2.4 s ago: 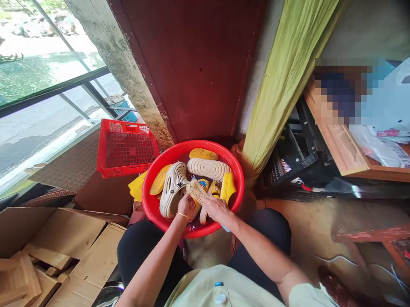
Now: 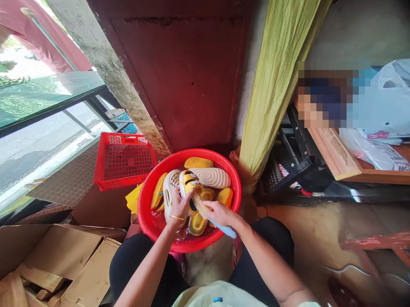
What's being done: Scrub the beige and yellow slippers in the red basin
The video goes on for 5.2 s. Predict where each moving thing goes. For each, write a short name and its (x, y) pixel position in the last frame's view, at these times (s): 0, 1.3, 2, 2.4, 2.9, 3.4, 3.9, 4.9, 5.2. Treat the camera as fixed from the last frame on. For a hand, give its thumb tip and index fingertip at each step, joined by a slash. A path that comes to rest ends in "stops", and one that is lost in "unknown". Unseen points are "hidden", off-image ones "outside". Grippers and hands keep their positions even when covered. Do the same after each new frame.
scrub brush with blue handle: (210, 215) (231, 207) (219, 207) (223, 201) (223, 193) (207, 208) (201, 213) (196, 199) (198, 203)
beige perforated clog: (172, 191) (172, 191) (172, 191) (172, 191) (172, 191) (176, 203) (177, 199) (169, 204) (168, 207)
yellow slipper with blue insole: (190, 188) (202, 205) (200, 202) (207, 201) (216, 199) (211, 199) stops
left hand: (193, 190)/(186, 188) (202, 208)/(195, 196) (205, 220)/(203, 202) unknown
right hand: (205, 213)/(198, 208) (224, 207)/(216, 196) (215, 209)/(209, 201) (217, 200)/(215, 190) (217, 193)/(217, 183) (206, 210)/(201, 200) (199, 210)/(197, 206) (195, 203)/(193, 206) (197, 205)/(194, 207)

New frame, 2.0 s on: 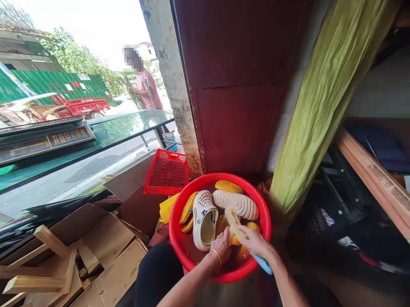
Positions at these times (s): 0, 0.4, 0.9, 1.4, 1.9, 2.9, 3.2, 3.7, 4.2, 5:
scrub brush with blue handle: (245, 239) (250, 233) (251, 223) (232, 236) (225, 240) (221, 224) (223, 229) (224, 224) (220, 255) hidden
beige perforated clog: (204, 219) (204, 219) (204, 219) (207, 220) (205, 217) (197, 219) (195, 223) (190, 218) (200, 213) (202, 213)
yellow slipper with blue insole: (222, 229) (230, 230) (240, 231) (235, 229) stops
right hand: (241, 240)/(234, 229) (244, 229)/(242, 218) (246, 222)/(246, 211) (231, 237)/(227, 226) (224, 237)/(221, 232) (220, 228)/(217, 230) (221, 230)/(218, 232) (222, 226)/(218, 228) (211, 249)/(207, 248) unknown

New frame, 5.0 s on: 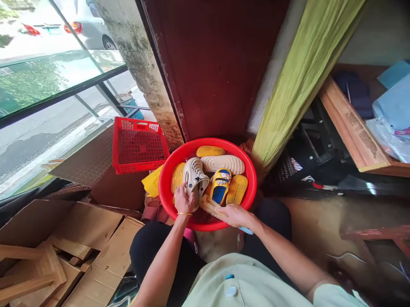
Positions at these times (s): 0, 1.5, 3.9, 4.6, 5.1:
scrub brush with blue handle: hidden (211, 190) (209, 178) (204, 197) (212, 206)
beige perforated clog: (195, 180) (197, 181) (222, 183) stops
yellow slipper with teal insole: hidden (177, 190) (187, 176) hidden hidden
left hand: (192, 193)/(186, 183) (198, 193)/(203, 189) (179, 173)/(189, 172) unknown

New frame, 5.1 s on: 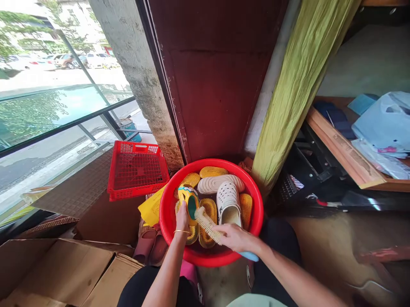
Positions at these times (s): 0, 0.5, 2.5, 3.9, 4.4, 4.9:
scrub brush with blue handle: (221, 235) (216, 211) (207, 210) (217, 226) (212, 220) hidden
yellow slipper with blue insole: (190, 229) (195, 213) (189, 204) (182, 203) (191, 215) (194, 213)
right hand: (218, 236)/(211, 235) (212, 216)/(207, 209) (207, 211)/(200, 201) (213, 230)/(203, 220) (205, 214)/(199, 209) unknown

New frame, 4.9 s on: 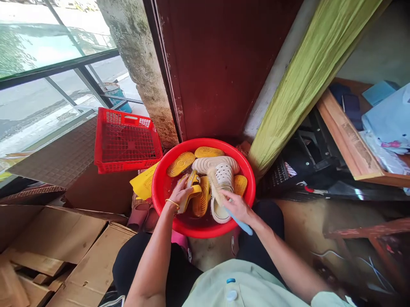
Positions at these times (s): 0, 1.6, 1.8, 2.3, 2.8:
scrub brush with blue handle: hidden (232, 196) (228, 192) (214, 183) (215, 186)
yellow slipper with blue insole: (188, 192) (197, 204) stops
yellow slipper with teal insole: (181, 164) (203, 157) (211, 180) (197, 188) (183, 187)
left hand: (193, 189)/(192, 178) (198, 172)/(189, 161) (202, 183)/(195, 173) (189, 184)/(195, 181) (182, 181)/(194, 183)

